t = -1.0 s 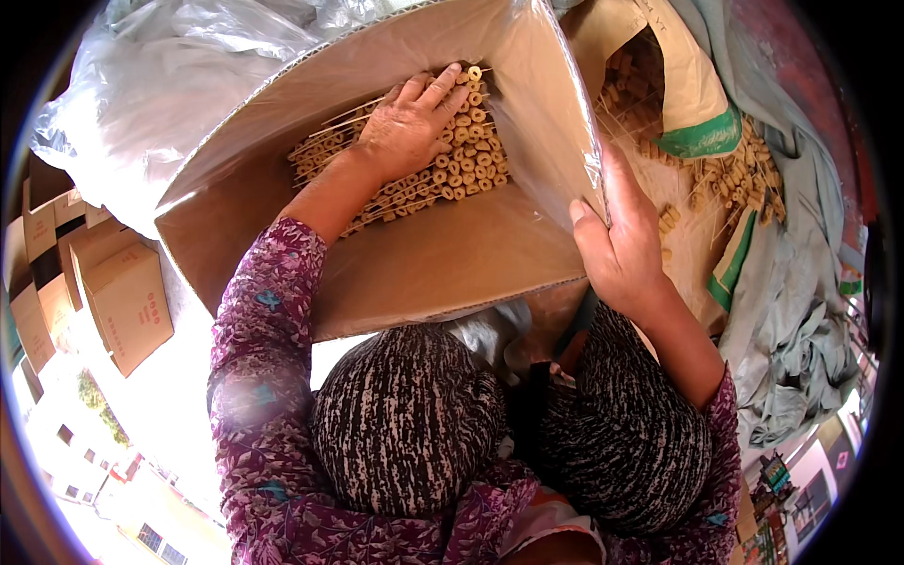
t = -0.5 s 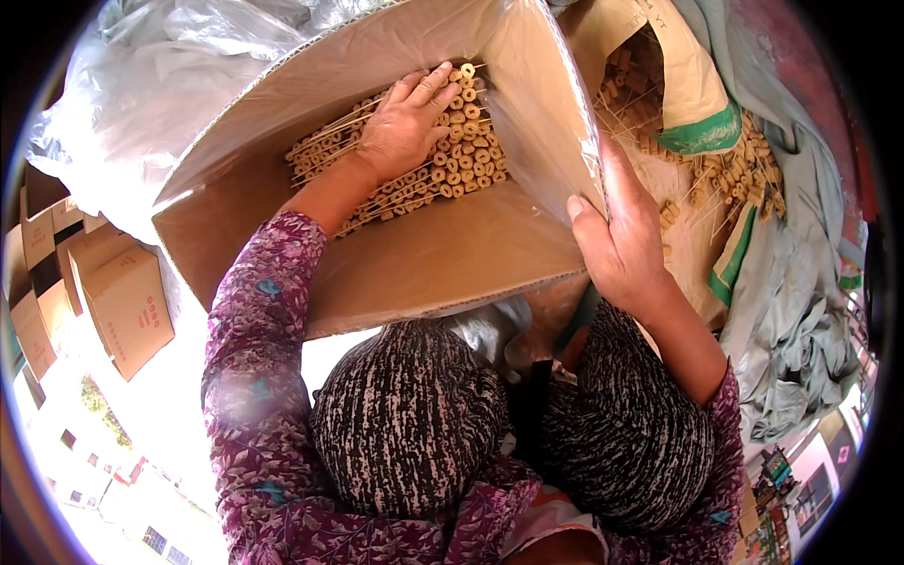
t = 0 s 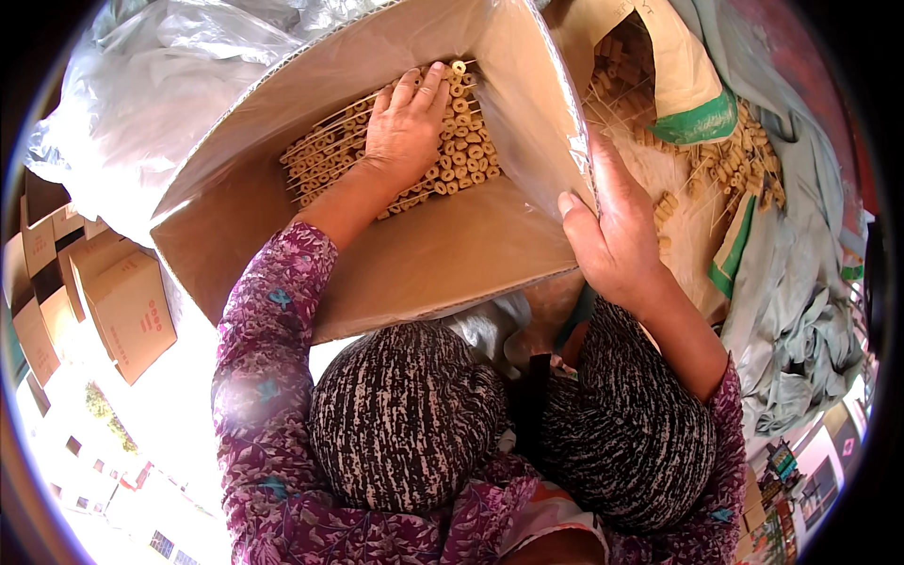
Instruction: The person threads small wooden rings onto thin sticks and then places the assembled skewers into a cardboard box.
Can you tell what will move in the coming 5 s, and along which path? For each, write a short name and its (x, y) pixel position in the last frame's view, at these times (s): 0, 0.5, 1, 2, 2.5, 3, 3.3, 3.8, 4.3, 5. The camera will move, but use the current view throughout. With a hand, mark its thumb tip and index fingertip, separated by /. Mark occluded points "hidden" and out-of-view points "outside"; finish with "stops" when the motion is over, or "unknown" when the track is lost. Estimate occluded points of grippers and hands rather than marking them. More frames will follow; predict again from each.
left hand: (436, 122)/(443, 81) (436, 131)/(437, 90) (409, 108)/(407, 80) (373, 123)/(395, 106) (380, 122)/(392, 110) (361, 130)/(386, 101) (360, 128)/(391, 104) (375, 128)/(373, 114) (416, 115)/(403, 107) (364, 127)/(364, 116)

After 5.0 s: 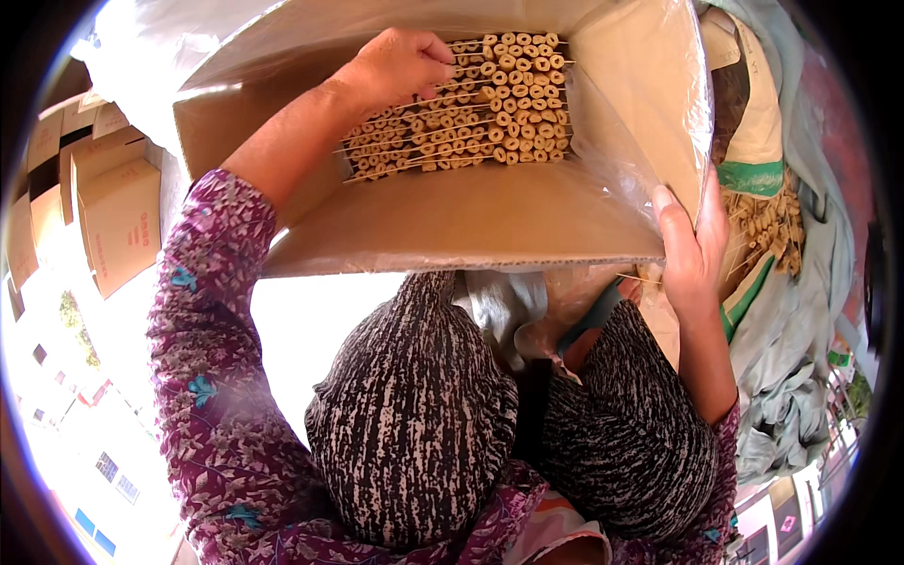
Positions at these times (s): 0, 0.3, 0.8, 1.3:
plastic-lined cardboard box: (449, 144) (455, 116) stops
left hand: (445, 67)/(443, 58) (416, 195)/(435, 120) (429, 474)/(424, 430) (376, 439)/(380, 382)
right hand: (667, 193)/(679, 129) (736, 267)/(760, 203) (685, 499)/(710, 457) (743, 451)/(751, 400)

